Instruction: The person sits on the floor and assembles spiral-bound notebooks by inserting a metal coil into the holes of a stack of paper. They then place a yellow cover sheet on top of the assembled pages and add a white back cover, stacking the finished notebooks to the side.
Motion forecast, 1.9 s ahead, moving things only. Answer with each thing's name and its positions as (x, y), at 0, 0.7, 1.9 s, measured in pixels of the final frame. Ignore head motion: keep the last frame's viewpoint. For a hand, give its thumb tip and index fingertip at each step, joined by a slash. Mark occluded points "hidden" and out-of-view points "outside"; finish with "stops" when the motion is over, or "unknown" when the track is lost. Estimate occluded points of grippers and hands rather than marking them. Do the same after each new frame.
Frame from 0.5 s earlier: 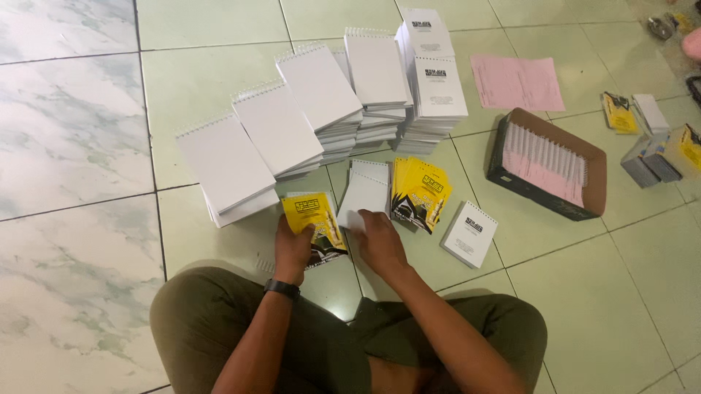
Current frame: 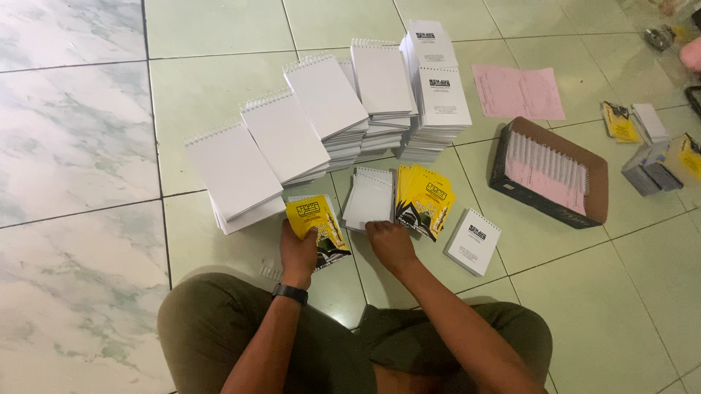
paper stack with yellow cover: (319, 230) (337, 237) (382, 259)
white back cover sheet: (368, 201) (349, 245) (381, 264)
left hand: (313, 229)/(303, 222) (340, 233)/(331, 219) (367, 263)/(364, 253)
right hand: (373, 229)/(373, 232) (349, 275)/(359, 246) (386, 273)/(390, 260)

